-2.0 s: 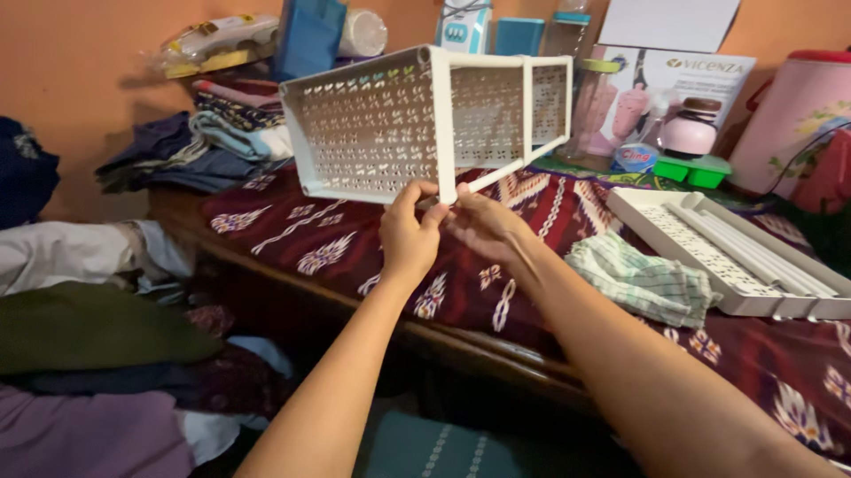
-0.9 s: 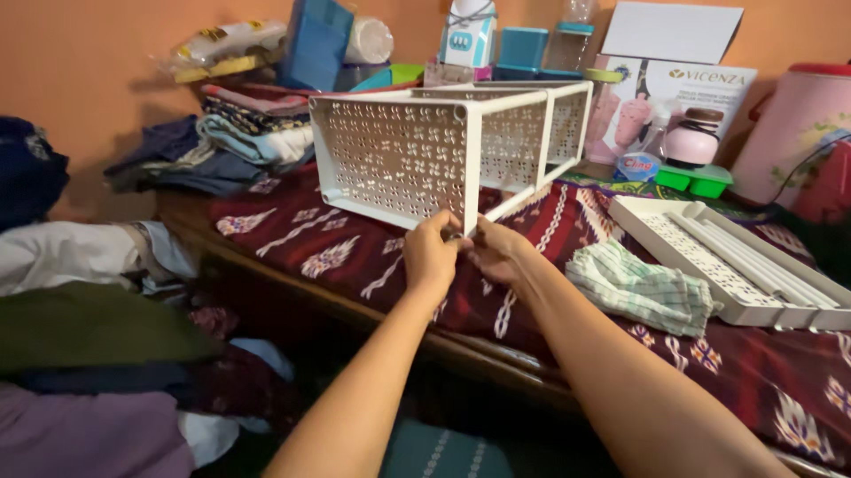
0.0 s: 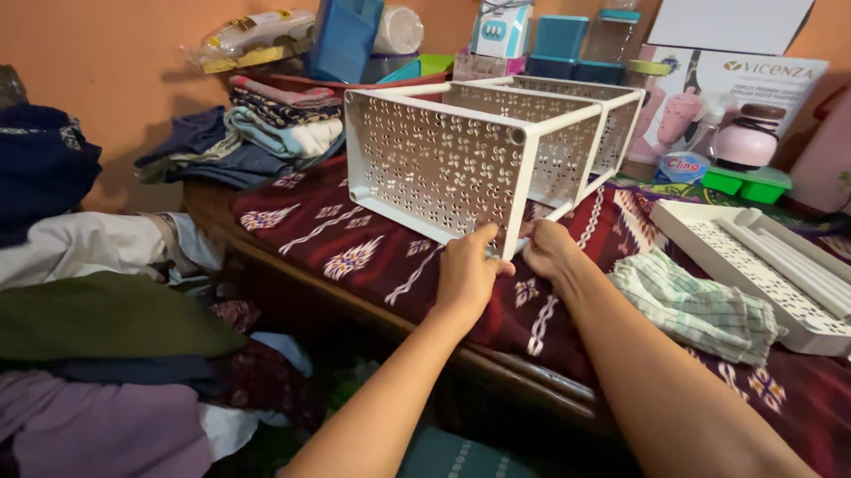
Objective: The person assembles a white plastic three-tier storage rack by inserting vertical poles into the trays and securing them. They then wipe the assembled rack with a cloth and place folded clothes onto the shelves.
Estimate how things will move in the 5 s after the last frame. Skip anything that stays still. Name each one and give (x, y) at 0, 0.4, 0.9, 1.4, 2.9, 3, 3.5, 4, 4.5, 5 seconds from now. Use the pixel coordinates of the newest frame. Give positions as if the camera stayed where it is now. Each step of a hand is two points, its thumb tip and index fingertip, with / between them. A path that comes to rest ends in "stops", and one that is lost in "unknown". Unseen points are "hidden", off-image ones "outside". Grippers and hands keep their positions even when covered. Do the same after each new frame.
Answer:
white three-tier plastic rack: (489, 159) (482, 156) (488, 156) (487, 177) (477, 209) stops
white plastic pole: hidden hidden hidden hidden (505, 198) (506, 221) (559, 256) (555, 244) (548, 268) (491, 250)
green and white checked cloth: (694, 307) (694, 307) (694, 307) (694, 307) (670, 329) (646, 297) (607, 219) (559, 226) (529, 303) (593, 296)
left hand: (510, 265)/(490, 247) (511, 265)/(495, 238) (541, 245)/(535, 221) (584, 274)/(566, 264) (487, 225)/(477, 223) (484, 250)/(480, 252) (546, 284)/(540, 268) (530, 268)/(549, 276) (433, 242)/(426, 192) (418, 242)/(405, 245)
right hand: (525, 223)/(525, 216) (519, 227)/(520, 225) (553, 228)/(551, 239) (729, 299)/(740, 300) (607, 294)/(618, 284) (658, 238)/(633, 251) (697, 162)/(645, 159) (646, 175)/(584, 174) (504, 242)/(513, 259) (554, 276)/(566, 246)

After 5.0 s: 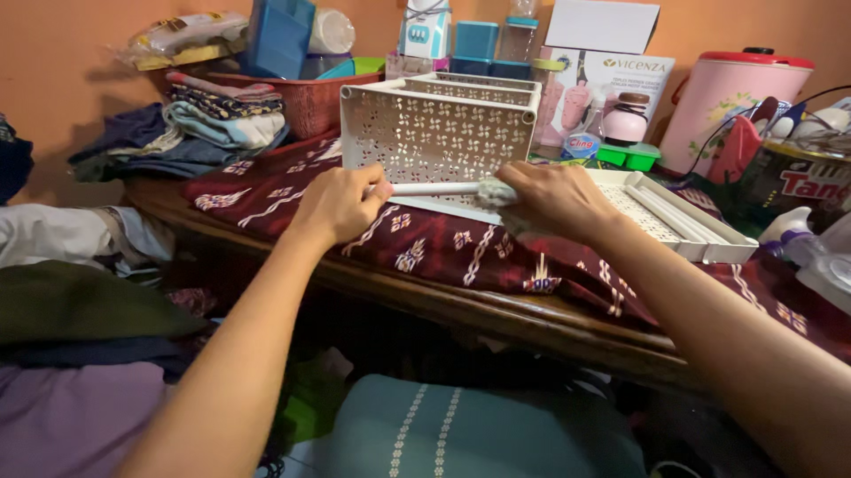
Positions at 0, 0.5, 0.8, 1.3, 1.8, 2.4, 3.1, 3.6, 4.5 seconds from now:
white plastic pole: (445, 189) (458, 207) (516, 161) (537, 173) (534, 165) (524, 164) (529, 143) (520, 143) (535, 143)
green and white checked cloth: (521, 202) (595, 240) (578, 229) stops
left hand: (388, 185)/(375, 192) (410, 178)/(391, 189) (464, 115)/(459, 104) (493, 116)/(502, 93) (489, 110)/(500, 95) (490, 110)/(500, 104) (495, 109)/(506, 107) (495, 110)/(508, 106) (345, 166)/(310, 159)
right hand: (494, 203)/(500, 182) (570, 171)/(564, 163) (530, 180)/(527, 203) (535, 162)/(525, 178) (528, 150)/(519, 162) (515, 156)/(504, 170) (514, 135)/(522, 134) (509, 134)/(516, 127) (517, 195)/(530, 187)

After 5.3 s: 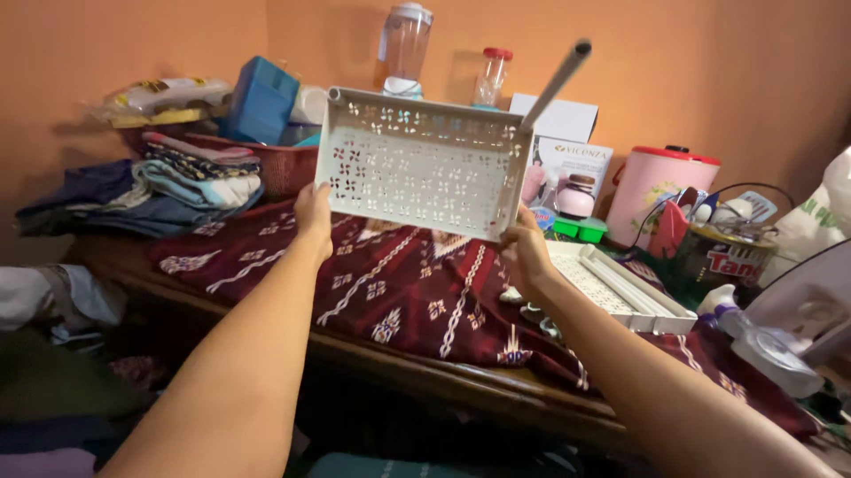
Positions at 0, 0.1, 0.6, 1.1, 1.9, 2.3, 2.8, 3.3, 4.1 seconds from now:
white three-tier plastic rack: (422, 166) (422, 145) (422, 125) (435, 115) (453, 112) (478, 119) (485, 111) (478, 115) (560, 66)
white plastic pole: (553, 86) (558, 37) outside outside outside hidden hidden hidden hidden
left hand: (327, 188)/(329, 181) (327, 175)/(328, 162) (334, 173)/(319, 152) (355, 102)/(299, 104) (370, 141)/(362, 136) (383, 119)/(385, 121) (396, 79)/(403, 83) (372, 115)/(383, 125) (418, 53)/(426, 93)
right hand: (501, 236)/(503, 197) (492, 232)/(489, 191) (501, 183)/(522, 162) (503, 187)/(535, 146) (555, 119)/(556, 124) (532, 181)/(577, 157) (540, 190)/(588, 172) (548, 172)/(534, 193) (713, 86)/(709, 77)

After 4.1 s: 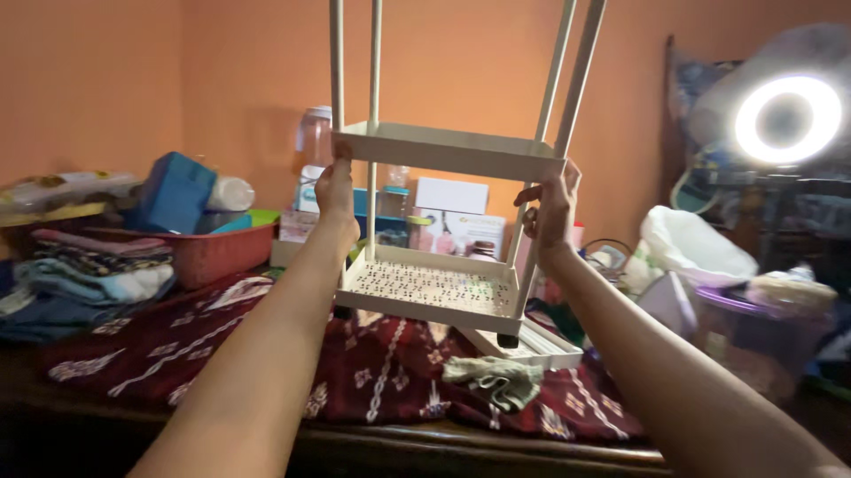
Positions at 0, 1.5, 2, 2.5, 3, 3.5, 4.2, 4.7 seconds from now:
white three-tier plastic rack: (449, 157) outside outside outside outside outside hidden hidden
left hand: (342, 147)/(350, 176) outside outside outside outside outside outside outside

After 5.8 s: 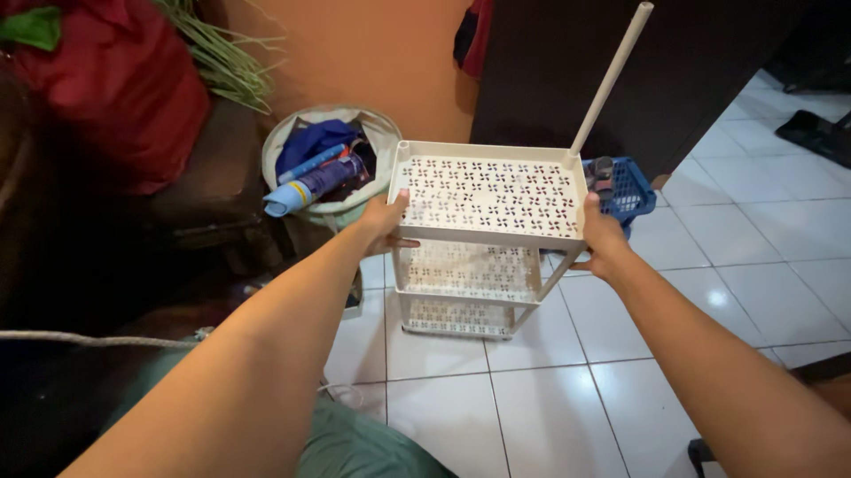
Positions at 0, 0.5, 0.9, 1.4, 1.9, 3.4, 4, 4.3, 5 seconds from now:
white three-tier plastic rack: (481, 239) (451, 246) (450, 240) (445, 229) (441, 230) (458, 259) (477, 256) (475, 257) (473, 250)
white plastic pole: (610, 80) (567, 95) (559, 88) (553, 82) (558, 91) (578, 112) (602, 124) (594, 126) (601, 109)
left hand: (408, 190)/(411, 197) (407, 215)/(366, 172) (417, 190)/(374, 156) (430, 192)/(388, 157) (424, 197)/(379, 152) (439, 219)/(404, 181) (441, 207)/(414, 168) (440, 213)/(412, 176) (463, 225)/(442, 198)
right hand: (590, 192)/(574, 213) (552, 204)/(540, 218) (522, 178)/(543, 152) (507, 178)/(533, 155) (512, 193)/(532, 157) (534, 218)/(561, 175) (551, 212)/(576, 186) (546, 208)/(571, 182) (477, 223)/(497, 202)

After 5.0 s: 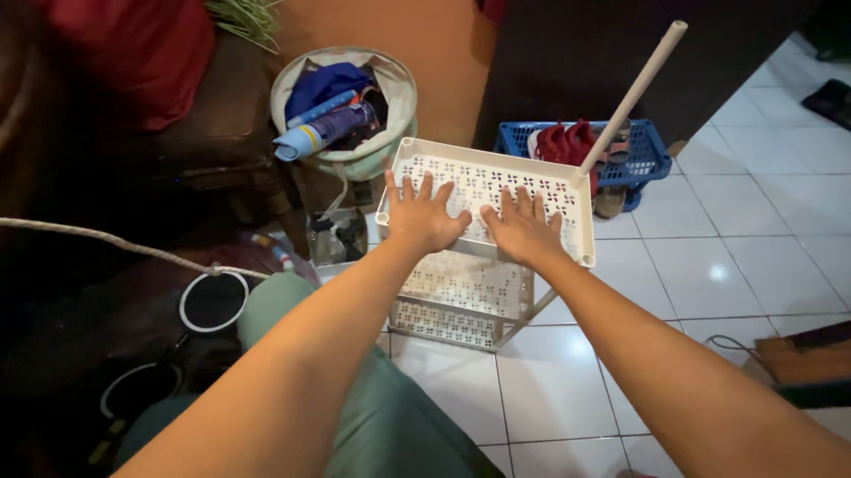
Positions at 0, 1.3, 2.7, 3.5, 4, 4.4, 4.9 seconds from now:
white three-tier plastic rack: (475, 246) hidden (386, 431) stops
white plastic pole: (632, 98) hidden hidden hidden (599, 171) stops
green and white checked cloth: hidden hidden hidden outside (145, 200) (190, 272) outside
white plastic pole: hidden hidden hidden outside (157, 109) (43, 176) outside

